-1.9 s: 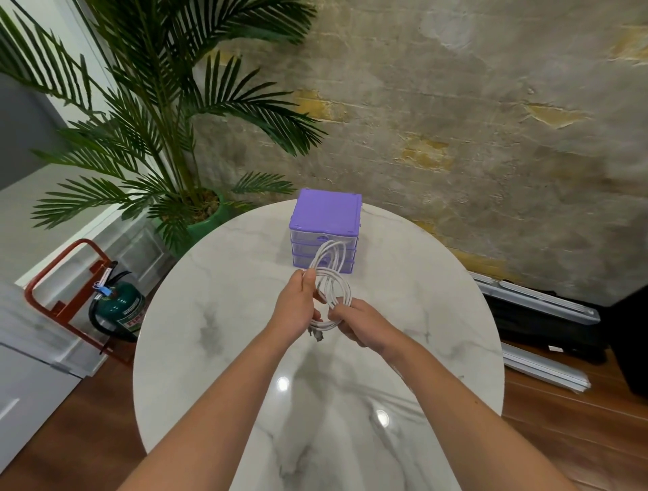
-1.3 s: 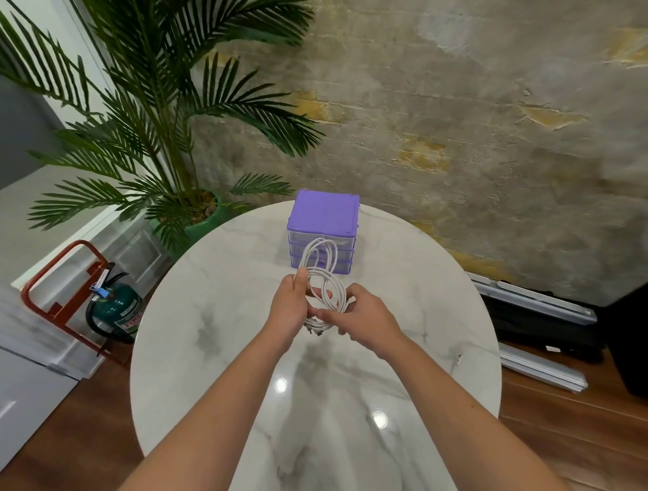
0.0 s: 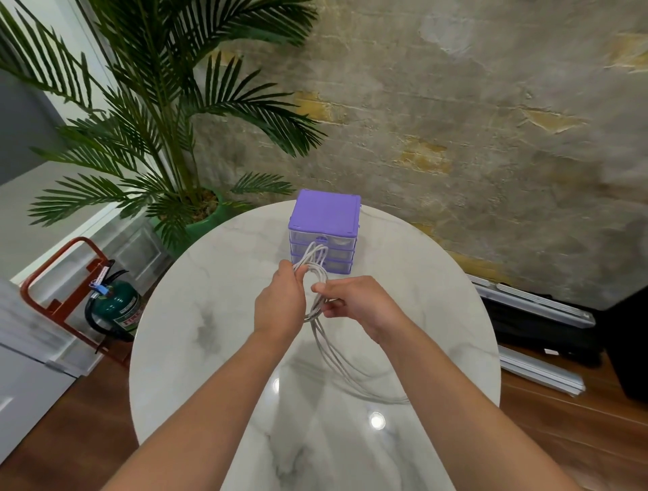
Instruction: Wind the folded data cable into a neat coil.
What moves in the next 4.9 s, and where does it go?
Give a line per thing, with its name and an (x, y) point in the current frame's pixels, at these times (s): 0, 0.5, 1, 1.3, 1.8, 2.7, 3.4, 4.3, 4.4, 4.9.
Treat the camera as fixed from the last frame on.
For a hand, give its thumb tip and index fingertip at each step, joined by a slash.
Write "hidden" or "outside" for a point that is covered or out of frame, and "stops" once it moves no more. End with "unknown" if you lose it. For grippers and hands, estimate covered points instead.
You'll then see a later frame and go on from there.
white data cable: (315, 283) (321, 288) (308, 286) (302, 286) (299, 283) (284, 278) (277, 277) (309, 286) (310, 286) (305, 307)
left hand: (301, 265)/(293, 279) (295, 272)/(288, 288) (274, 258)/(272, 276) (270, 264)/(265, 281) (272, 259)/(270, 276) (256, 244)/(252, 259) (237, 251)/(244, 267) (279, 263)/(279, 278) (282, 261)/(282, 276) (290, 267)/(302, 281)
right hand: (318, 288)/(316, 294) (342, 269)/(331, 278) (357, 278)/(345, 296) (364, 278)/(382, 298) (327, 338)/(341, 339) (322, 339)/(316, 349) (371, 317)/(370, 329) (307, 301)/(307, 314) (308, 293)/(304, 309) (319, 296)/(315, 310)

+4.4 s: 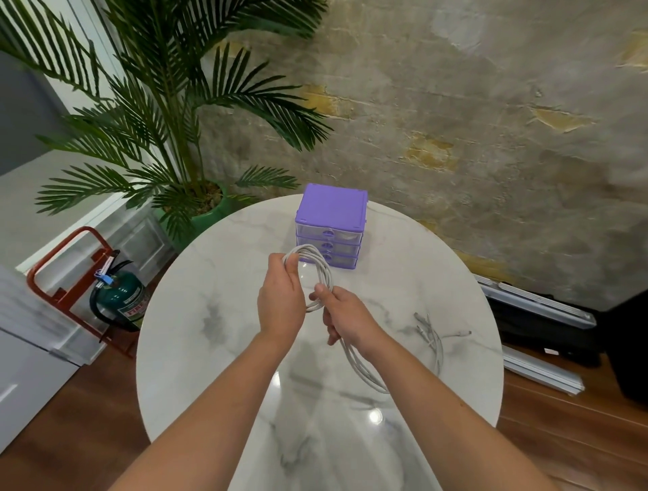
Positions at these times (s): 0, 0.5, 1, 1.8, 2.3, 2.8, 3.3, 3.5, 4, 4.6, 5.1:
white data cable: (318, 278) (312, 300) (310, 303) (317, 318) (331, 322) (310, 309) (339, 297) (337, 289) (340, 286) (336, 273) (344, 274)
left hand: (292, 254)/(291, 269) (299, 259)/(310, 274) (304, 267)/(301, 275) (323, 283)/(317, 291) (352, 296)/(339, 301) (321, 282)/(309, 292) (330, 269)/(336, 283) (323, 261)/(328, 275) (326, 254)/(328, 268) (327, 255)/(332, 268) (336, 256)/(341, 270)
right hand: (316, 286)/(312, 302) (327, 289)/(323, 303) (328, 289)/(336, 293) (340, 288)/(347, 310) (349, 270)/(364, 301) (366, 291)/(368, 310) (358, 293)/(356, 292) (359, 282)/(344, 294) (341, 302)/(334, 294) (342, 293)/(341, 272) (344, 289)/(347, 287)

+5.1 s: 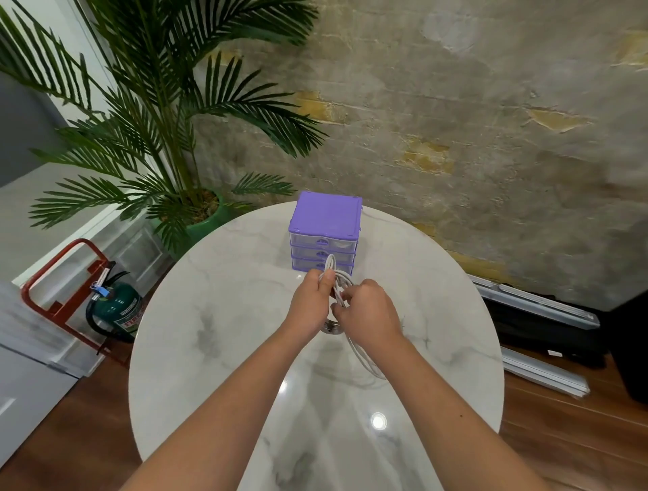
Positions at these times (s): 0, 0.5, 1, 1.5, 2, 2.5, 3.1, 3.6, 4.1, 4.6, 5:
white data cable: (337, 285) (335, 304) (328, 298) (323, 294) (315, 287) (302, 290) (294, 289) (316, 300) (320, 308) (329, 316) (325, 318)
left hand: (328, 267)/(333, 281) (333, 277)/(332, 287) (341, 290)/(317, 287) (336, 282)/(305, 284) (320, 277)/(291, 274) (310, 286)/(281, 282) (303, 283)/(274, 283) (326, 294)/(309, 290) (311, 282)/(321, 294) (311, 283)/(316, 306) (311, 281)/(319, 304)
right hand: (337, 301)/(341, 299) (343, 300)/(348, 306) (337, 294)/(337, 303) (339, 288)/(328, 292) (354, 278)/(340, 293) (361, 293)/(363, 301) (365, 307)/(361, 306) (327, 301)/(342, 316) (341, 311)/(351, 320) (345, 307)/(351, 308) (339, 304)/(349, 315)

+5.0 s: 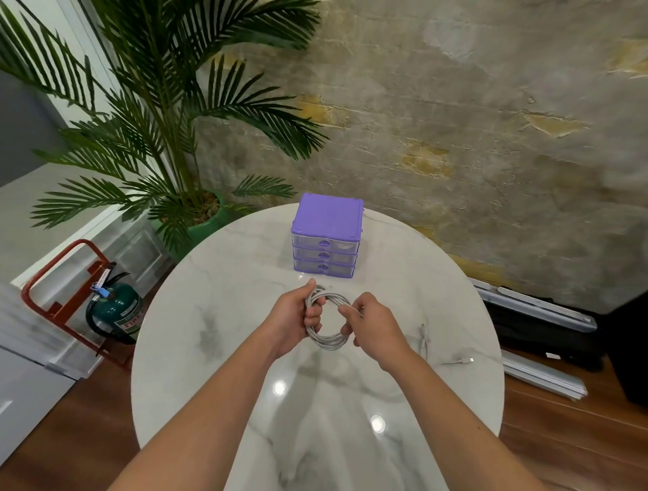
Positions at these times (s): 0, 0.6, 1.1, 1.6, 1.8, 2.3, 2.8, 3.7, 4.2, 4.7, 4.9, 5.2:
white data cable: (328, 318) (332, 316) (338, 311) (340, 318) (340, 314) (332, 326) (348, 322) (330, 271) (305, 254) (343, 288) (342, 289) (346, 293)
left hand: (315, 281)/(323, 304) (312, 276)/(333, 299) (325, 279)/(339, 296) (323, 287)/(335, 302) (324, 281)/(338, 296) (338, 282)/(340, 303) (340, 301)/(336, 306) (304, 260)/(311, 273) (275, 247)/(284, 256) (323, 272)/(325, 288) (322, 273)/(324, 288) (324, 277)/(328, 293)
right hand: (342, 304)/(352, 314) (345, 301)/(354, 313) (348, 303)/(356, 303) (353, 301)/(352, 307) (351, 297)/(343, 294) (339, 314)/(330, 304) (359, 276)/(364, 311) (371, 294)/(365, 300) (372, 320)/(368, 336) (363, 300)/(350, 306) (364, 300)/(361, 308) (371, 289)/(365, 289)

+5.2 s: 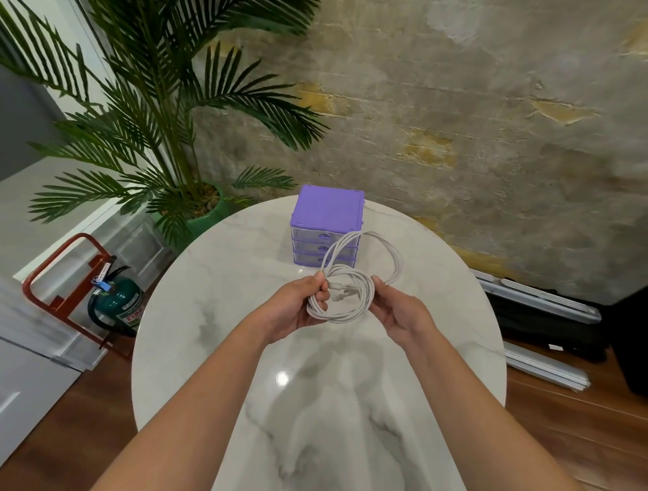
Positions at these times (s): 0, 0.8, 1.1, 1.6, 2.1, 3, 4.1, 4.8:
white data cable: (345, 288) (345, 289) (347, 290) (342, 283) (305, 274) (313, 263) (334, 296) (347, 332)
left hand: (323, 272)/(327, 288) (327, 276)/(333, 294) (329, 274)/(333, 292) (330, 273)/(328, 287) (282, 258)/(280, 271) (287, 245)/(290, 259) (337, 302)/(329, 274) (355, 303)/(348, 299)
right hand: (371, 283)/(365, 283) (355, 298)/(347, 292) (380, 271)/(356, 290) (341, 306)/(350, 327) (343, 352)/(348, 373) (331, 317)/(337, 336) (357, 287)/(354, 306) (361, 275)/(368, 309)

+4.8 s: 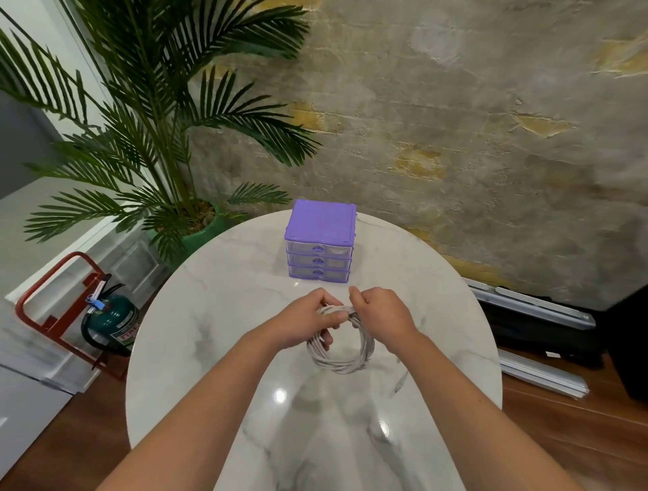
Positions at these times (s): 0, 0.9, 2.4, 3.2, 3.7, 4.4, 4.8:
white data cable: (341, 342) (324, 309) (339, 319) (340, 311) (343, 319) (304, 299) (321, 307)
left hand: (349, 313)/(342, 309) (310, 276)/(309, 288) (334, 285)/(331, 295) (342, 292)/(335, 292) (341, 298)/(333, 298) (287, 273)/(290, 279) (307, 289)/(317, 291)
right hand: (354, 285)/(361, 318) (358, 328)/(358, 342) (363, 289)/(341, 313) (342, 325)/(353, 337) (348, 337)/(344, 353) (326, 353)/(331, 369) (347, 323)/(344, 325)

